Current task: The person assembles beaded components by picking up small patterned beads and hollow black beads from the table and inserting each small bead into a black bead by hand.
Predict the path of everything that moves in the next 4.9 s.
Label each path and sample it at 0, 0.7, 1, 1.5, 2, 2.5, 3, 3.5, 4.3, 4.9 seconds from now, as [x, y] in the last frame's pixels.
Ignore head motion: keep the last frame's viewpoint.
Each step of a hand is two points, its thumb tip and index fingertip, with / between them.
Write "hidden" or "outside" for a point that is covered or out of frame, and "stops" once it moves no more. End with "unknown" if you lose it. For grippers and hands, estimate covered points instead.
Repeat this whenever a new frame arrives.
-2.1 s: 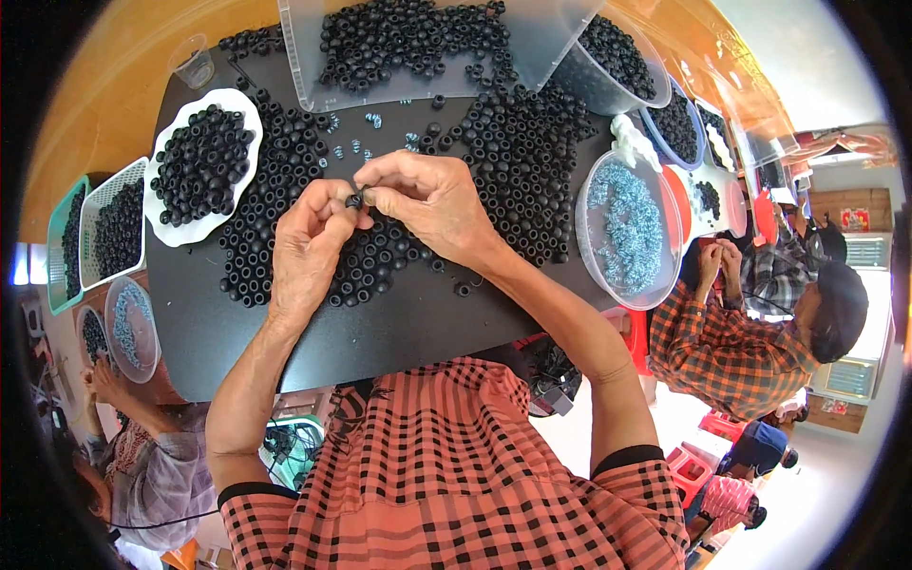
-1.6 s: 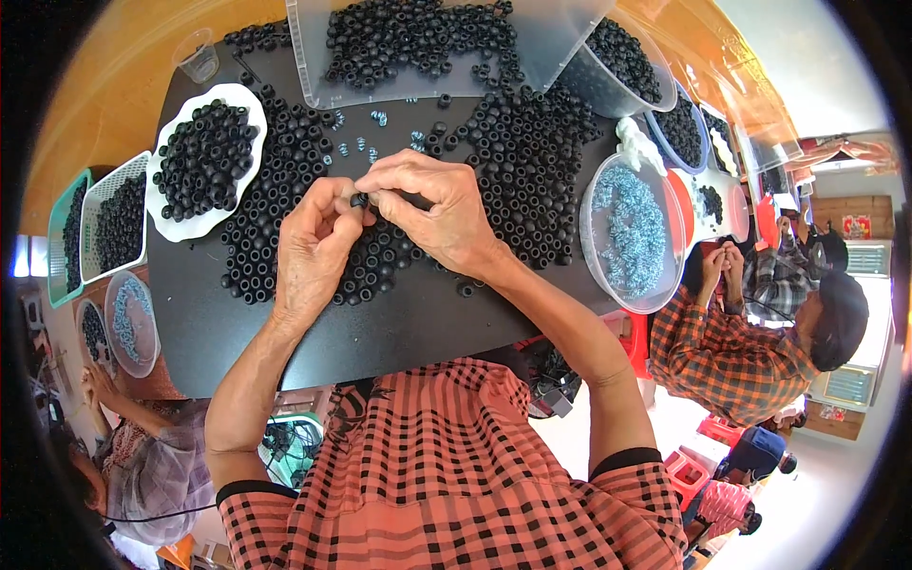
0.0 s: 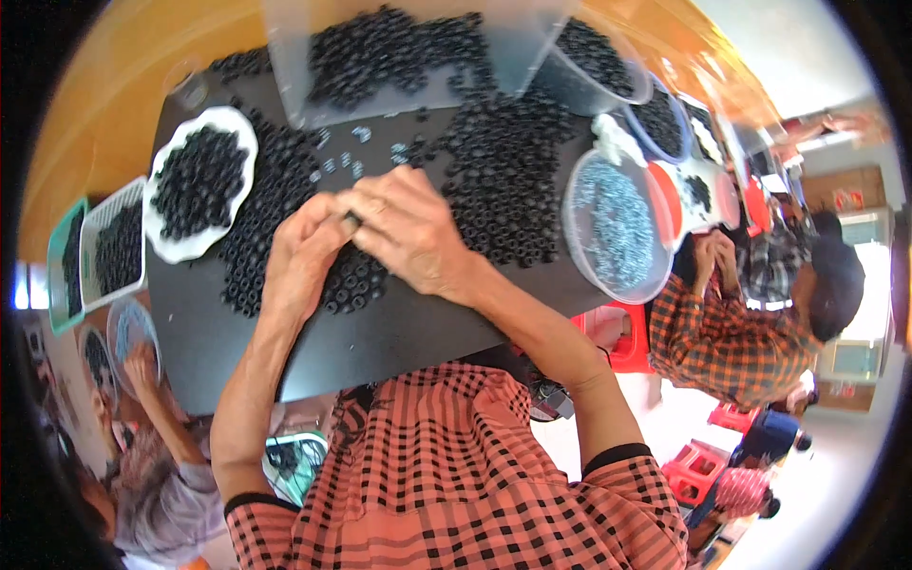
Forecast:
hollow black bead: [351, 219] [484, 67] hidden hidden hidden hidden hidden hidden hidden hidden
hollow black bead: hidden hidden hidden hidden hidden [405, 144] [400, 192] [401, 204] stops
small blue patterned bead: hidden hidden hidden hidden [435, 177] [425, 177] [419, 187] [409, 201] [406, 202] hidden
left hand: [344, 220]/[355, 214] [351, 229]/[363, 228] [342, 223]/[354, 222] [340, 223]/[353, 220] [373, 169]/[383, 155] [395, 156]/[403, 139] [400, 205]/[404, 189] [396, 221]/[401, 197] [397, 215]/[402, 190] [396, 213]/[403, 196]
right hand: [358, 229]/[349, 202] [484, 75]/[493, 58] [391, 125]/[384, 117] [395, 122]/[392, 114] [441, 181]/[440, 171] [436, 185]/[434, 175] [431, 192]/[431, 181] [419, 204]/[417, 196] [418, 203]/[418, 193] [417, 211]/[414, 201]

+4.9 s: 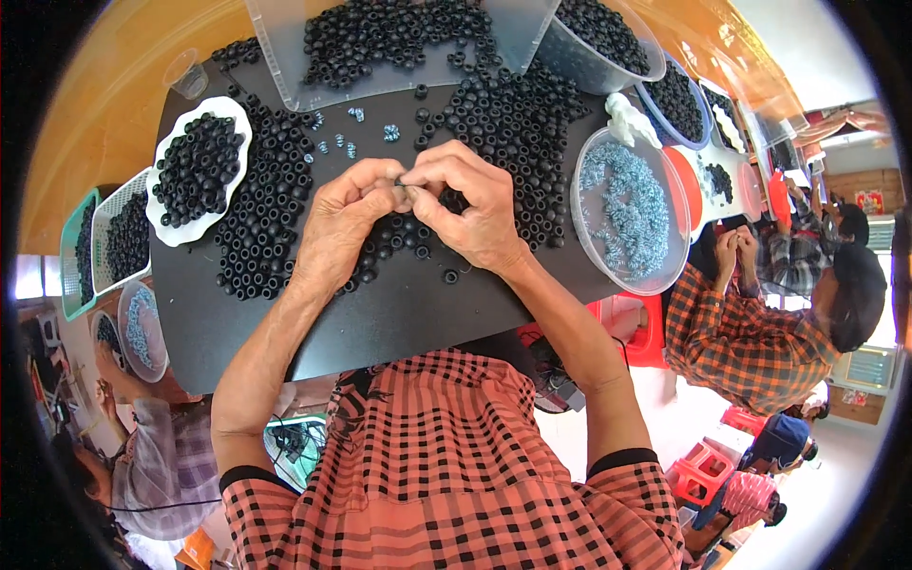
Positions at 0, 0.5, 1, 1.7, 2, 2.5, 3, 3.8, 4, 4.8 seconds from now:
hollow black bead: [398, 185] [373, 206] [371, 210] [353, 206] [353, 205] [358, 209] [358, 208] [353, 200] [342, 188] [335, 184]
left hand: [394, 191]/[403, 175] [363, 214]/[371, 197] [367, 222]/[374, 207] [347, 211]/[358, 205] [348, 210]/[359, 204] [351, 215]/[361, 208] [352, 217]/[362, 206] [348, 210]/[358, 199] [337, 196]/[348, 187] [332, 193]/[342, 183]
right hand: [415, 189]/[412, 179] [355, 111]/[344, 102] [416, 68]/[406, 61] [486, 83]/[477, 78] [483, 93]/[476, 91] [477, 69]/[463, 56] [469, 59]/[459, 49] [421, 66]/[417, 61] [394, 105]/[391, 97] [393, 185]/[385, 170]

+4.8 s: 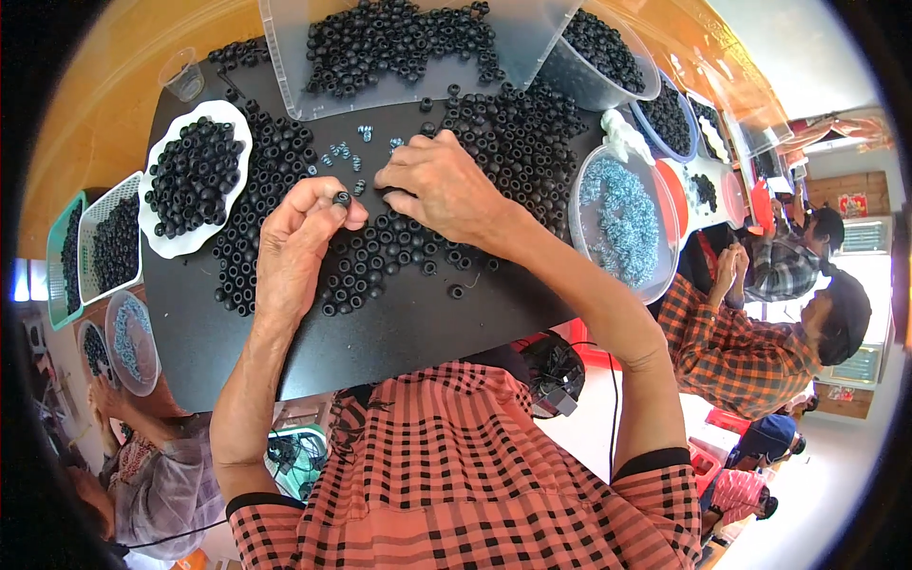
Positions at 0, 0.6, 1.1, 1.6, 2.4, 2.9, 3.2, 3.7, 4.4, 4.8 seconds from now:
hollow black bead: [342, 198] [347, 203] [351, 202] [355, 208] [354, 206] [354, 205] [358, 213] [363, 215] [355, 207] [353, 202]
small black bead piece: [382, 190] [356, 194] [366, 198] [365, 197] [360, 201] hidden hidden hidden hidden hidden
left hand: [339, 208]/[349, 197] [345, 208]/[355, 195] [348, 210]/[356, 199] [354, 215]/[361, 203] [354, 216]/[360, 201] [347, 211]/[360, 194] [344, 215]/[363, 203] [351, 217]/[371, 205] [351, 220]/[353, 205] [346, 210]/[358, 202]
right hand: [396, 199]/[389, 183] [367, 203]/[355, 193] [374, 207]/[360, 196] [374, 207]/[364, 197] [367, 212]/[357, 200] [368, 222]/[351, 191] [367, 224]/[353, 195] [370, 221]/[360, 198] [374, 208]/[365, 193] [372, 215]/[360, 183]

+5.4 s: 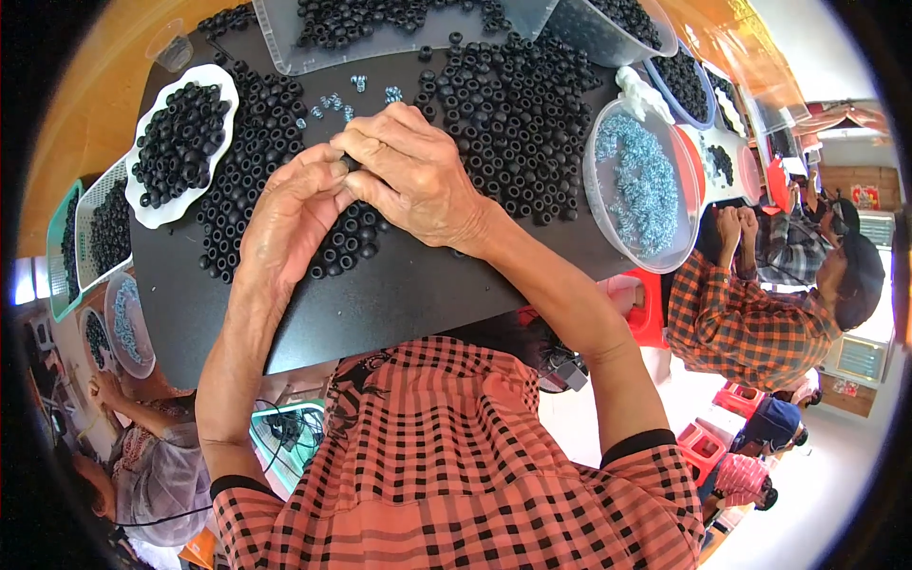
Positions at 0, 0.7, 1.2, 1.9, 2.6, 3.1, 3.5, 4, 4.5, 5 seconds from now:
hollow black bead: [349, 161] [359, 142] outside hidden hidden hidden hidden hidden hidden hidden
hollow black bead: hidden hidden hidden hidden hidden hidden [471, 37] [345, 149] [350, 160] [489, 68]
left hand: [330, 164]/[344, 152] [301, 138]/[328, 142] [321, 159]/[348, 166] [331, 169]/[355, 173] [340, 172]/[360, 173] [345, 176]/[362, 176] [347, 173]/[364, 170] [326, 152]/[352, 143] [335, 163]/[354, 154] [350, 177]/[369, 176]
right hand: [353, 178]/[340, 142] [360, 155]/[359, 134] [579, 10]/outside [487, 41]/[483, 33] [494, 41]/[493, 38] [501, 45]/[494, 32] [480, 45]/[470, 31] [358, 161]/[342, 133] [359, 174]/[341, 147] [487, 72]/[488, 56]

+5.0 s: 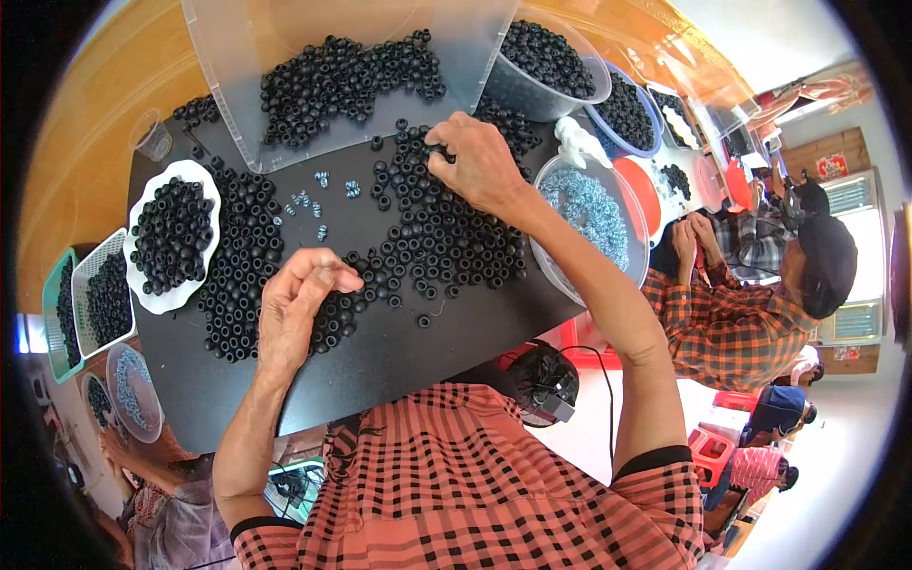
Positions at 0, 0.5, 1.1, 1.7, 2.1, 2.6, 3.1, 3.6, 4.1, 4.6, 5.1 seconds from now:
hollow black bead: hidden hidden hidden hidden hidden hidden [397, 116] [337, 167] [348, 193] [349, 207] [295, 177]
left hand: [325, 270]/[341, 266] [324, 270]/[339, 266] [328, 272]/[342, 270] [326, 273]/[342, 268] [327, 271]/[342, 266] [327, 270]/[344, 268] [329, 269]/[346, 269] [318, 187]/[342, 184] [334, 198]/[345, 191] [346, 210]/[353, 205] [290, 186]/[299, 175]
right hand: [434, 152]/[434, 137] [411, 95]/[395, 73] [401, 101]/[377, 97] [443, 92]/[428, 85] [417, 126]/[412, 111] [406, 121]/[391, 108] [405, 124]/[394, 108] [348, 179]/[343, 158] [355, 208]/[349, 186] [363, 209]/[364, 199] [376, 198]/[377, 185]

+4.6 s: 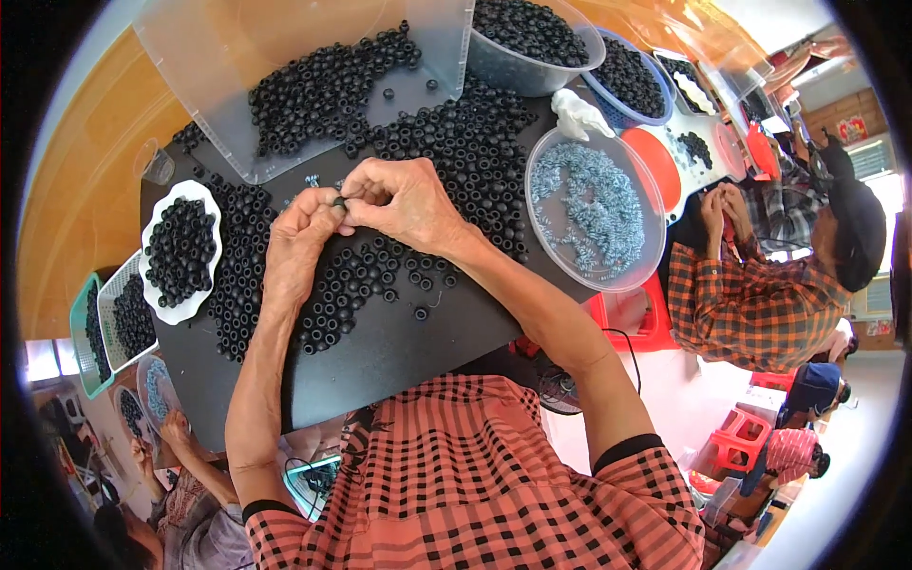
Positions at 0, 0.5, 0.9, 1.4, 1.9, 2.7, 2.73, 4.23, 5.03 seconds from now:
hollow black bead: [339, 205] [285, 183] [293, 224] [265, 228] [247, 235] [295, 242] stops
left hand: [337, 208]/[344, 202] [281, 192]/[288, 180] [286, 233]/[297, 218] [261, 238]/[269, 220] [239, 245]/[251, 225] [297, 244]/[305, 236] stops
right hand: [353, 205]/[353, 195] [365, 194]/[364, 181] [378, 125]/[375, 116] [374, 123]/[370, 117] [326, 169]/[320, 164] [309, 238]/[297, 230] [309, 238]/[298, 231] [331, 171]/[328, 159] [311, 225]/[303, 221]

